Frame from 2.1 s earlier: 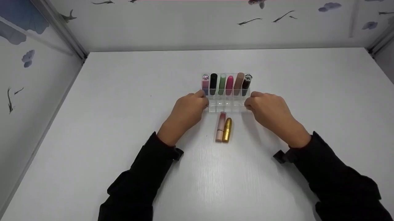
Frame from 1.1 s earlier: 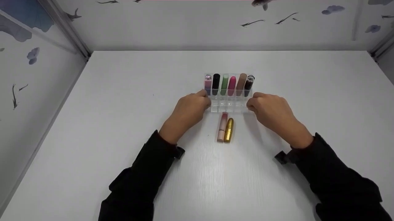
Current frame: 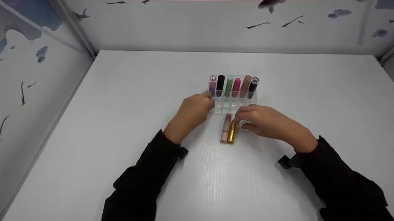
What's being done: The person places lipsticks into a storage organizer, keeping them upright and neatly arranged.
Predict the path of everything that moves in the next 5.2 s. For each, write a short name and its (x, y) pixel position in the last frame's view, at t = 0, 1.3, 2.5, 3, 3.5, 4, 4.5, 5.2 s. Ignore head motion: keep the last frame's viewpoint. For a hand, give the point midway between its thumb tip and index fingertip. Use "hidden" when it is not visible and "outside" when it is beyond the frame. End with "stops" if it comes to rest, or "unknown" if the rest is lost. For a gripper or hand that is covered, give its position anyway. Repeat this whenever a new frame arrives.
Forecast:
gold bullet-shaped lipstick: (232, 132) (239, 135) (239, 137) (241, 136) (243, 122) (242, 103) (238, 102) (237, 97)
left hand: (215, 107) (215, 108) (215, 107) (215, 108) (220, 105) (232, 105) (232, 105) (231, 101)
right hand: (242, 128) (241, 133) (242, 134) (246, 134) (250, 122) (249, 108) (247, 105) (249, 100)

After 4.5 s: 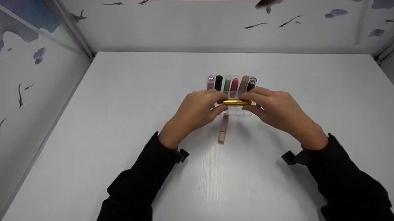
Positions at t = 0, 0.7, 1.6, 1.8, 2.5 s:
left hand: (230, 106) (229, 101) (228, 109) (229, 110) (231, 114)

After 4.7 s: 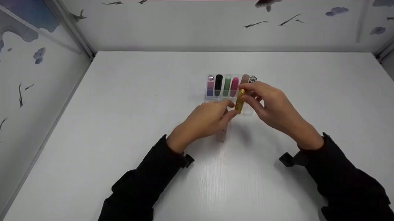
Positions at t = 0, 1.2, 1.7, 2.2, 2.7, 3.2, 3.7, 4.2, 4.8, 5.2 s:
gold bullet-shaped lipstick: (240, 101) (252, 91) (251, 94) stops
left hand: (237, 112) (212, 106) stops
right hand: (243, 95) (256, 89) (255, 93) (254, 95) (254, 95) (255, 93) (252, 109) stops

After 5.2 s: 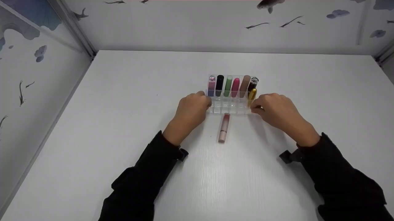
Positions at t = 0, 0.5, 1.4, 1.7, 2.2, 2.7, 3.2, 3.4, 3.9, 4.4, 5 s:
pale pink lip gloss tube: (224, 128) (224, 128) (215, 134) (213, 133) (210, 130) (233, 111) (243, 85) (244, 85) (243, 88) (240, 89) (238, 90)
left hand: (210, 107) (220, 105) (225, 123) (222, 122) (226, 115) (239, 104) (237, 80) (236, 79) (234, 79) (235, 82) (237, 81)
right hand: (255, 111) (254, 110) (255, 111) (255, 111) (254, 111) (255, 111) (255, 100) (254, 97) (251, 102) (248, 106) (245, 110)

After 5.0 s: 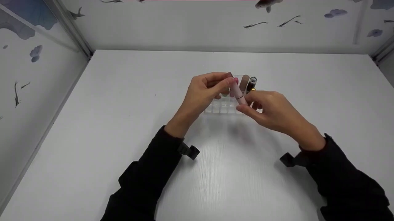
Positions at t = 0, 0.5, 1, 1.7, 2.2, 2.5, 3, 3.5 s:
pale pink lip gloss tube: (236, 90) (231, 84) (222, 79) (215, 78) (211, 83) (211, 89) (210, 92) (210, 93)
left hand: (235, 81) (230, 75) (226, 71) (221, 70) (218, 76) (219, 84) (218, 87) (218, 88)
right hand: (243, 110) (243, 110) (250, 111) (253, 112) stops

